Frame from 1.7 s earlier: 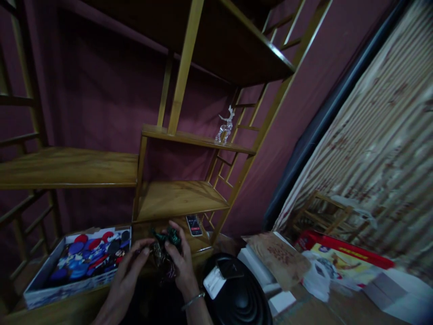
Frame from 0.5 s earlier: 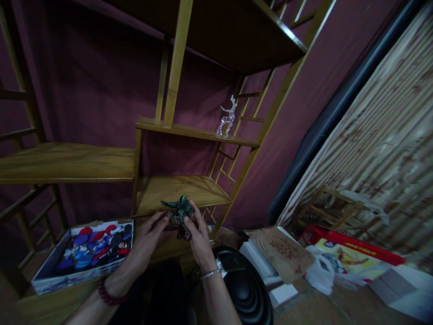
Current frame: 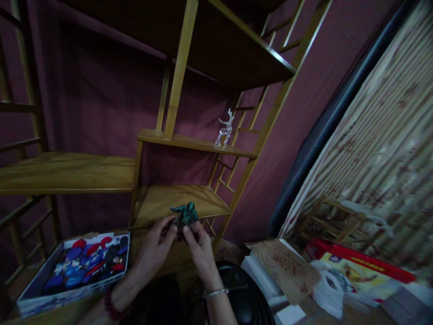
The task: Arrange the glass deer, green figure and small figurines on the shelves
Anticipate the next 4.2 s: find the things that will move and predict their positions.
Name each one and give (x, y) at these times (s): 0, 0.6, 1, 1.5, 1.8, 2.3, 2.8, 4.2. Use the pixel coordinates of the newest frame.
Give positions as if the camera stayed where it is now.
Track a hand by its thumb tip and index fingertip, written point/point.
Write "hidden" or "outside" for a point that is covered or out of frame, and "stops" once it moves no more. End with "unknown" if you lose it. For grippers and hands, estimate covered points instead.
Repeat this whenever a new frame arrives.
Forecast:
green caped figure: (185, 219) (211, 200) (224, 188) (237, 176) (241, 164) (243, 147) (241, 127) (216, 123)
left hand: (177, 226)/(178, 216) (196, 210)/(198, 202) (212, 199)/(208, 195) (223, 184)/(221, 182) (228, 169)/(225, 169) (235, 151)/(230, 152) (228, 136)/(227, 133) (201, 131)/(202, 128)
right hand: (186, 227)/(183, 216) (209, 210)/(206, 204) (222, 197)/(219, 192) (235, 186)/(229, 182) (241, 173)/(233, 168) (240, 158)/(236, 150) (238, 138)/(238, 130) (214, 132)/(214, 126)

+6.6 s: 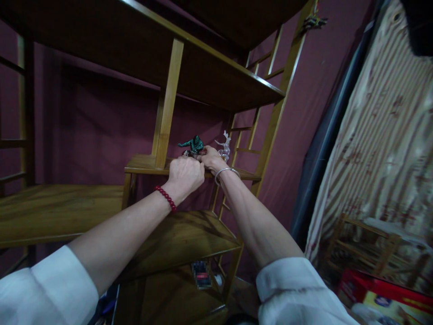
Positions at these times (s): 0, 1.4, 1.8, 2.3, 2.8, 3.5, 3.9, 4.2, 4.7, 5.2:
left hand: (204, 164)/(193, 166) (203, 165)/(192, 171) (203, 165)/(192, 171) (202, 165)/(193, 171) (203, 164)/(192, 170) (192, 167)/(188, 170) (192, 166)/(187, 170) (193, 166)/(187, 171) (203, 174)/(199, 175) (202, 178)/(202, 175)
right hand: (194, 157)/(197, 152) (196, 160)/(196, 156) (195, 160)/(196, 156) (195, 160)/(195, 156) (199, 161)/(201, 153) (199, 162)/(198, 155) (199, 162)/(199, 155) (209, 155)/(207, 149) (232, 157)/(230, 154) (231, 162)/(232, 157)

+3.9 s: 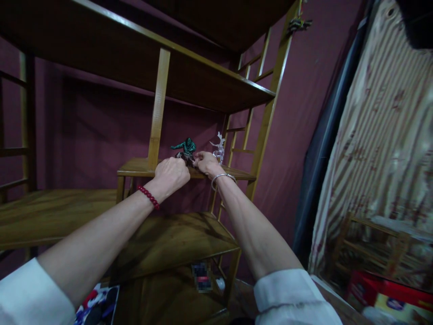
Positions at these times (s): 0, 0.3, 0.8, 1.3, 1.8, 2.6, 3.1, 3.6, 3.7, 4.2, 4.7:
left hand: (183, 168)/(180, 172) (185, 168)/(180, 173) (194, 175)/(191, 177) (192, 179)/(193, 177) (192, 179)/(192, 179) (192, 180)/(192, 180) (192, 180)/(193, 179) (192, 180)/(193, 179) (192, 180)/(194, 178) (189, 184)/(194, 171) (185, 190)/(193, 170)
right hand: (194, 164)/(193, 157) (202, 156)/(200, 151) (225, 158)/(223, 155) (224, 163)/(226, 158) (217, 161)/(222, 160) (223, 162)/(223, 163) (225, 163)/(225, 163) (225, 162)/(229, 158) (226, 158)/(229, 154) (191, 162)/(195, 159) (190, 163)/(194, 162)

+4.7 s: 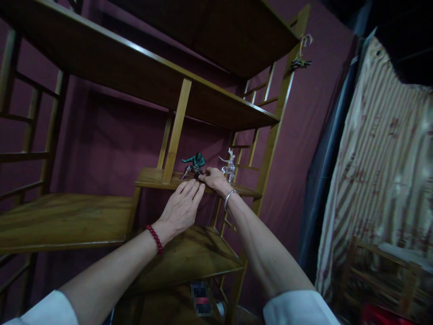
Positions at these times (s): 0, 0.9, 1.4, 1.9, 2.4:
left hand: (196, 204)/(205, 185) (194, 209)/(204, 187) (187, 236)/(195, 217) (154, 307)/(167, 289) outside
right hand: (199, 177)/(202, 176) (201, 176)/(204, 172) (213, 187)/(209, 182) (163, 287)/(155, 280) outside

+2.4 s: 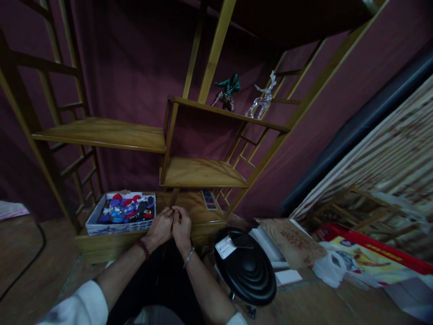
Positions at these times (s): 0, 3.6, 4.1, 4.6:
left hand: (174, 224)/(179, 218) (138, 215)/(137, 216) unknown

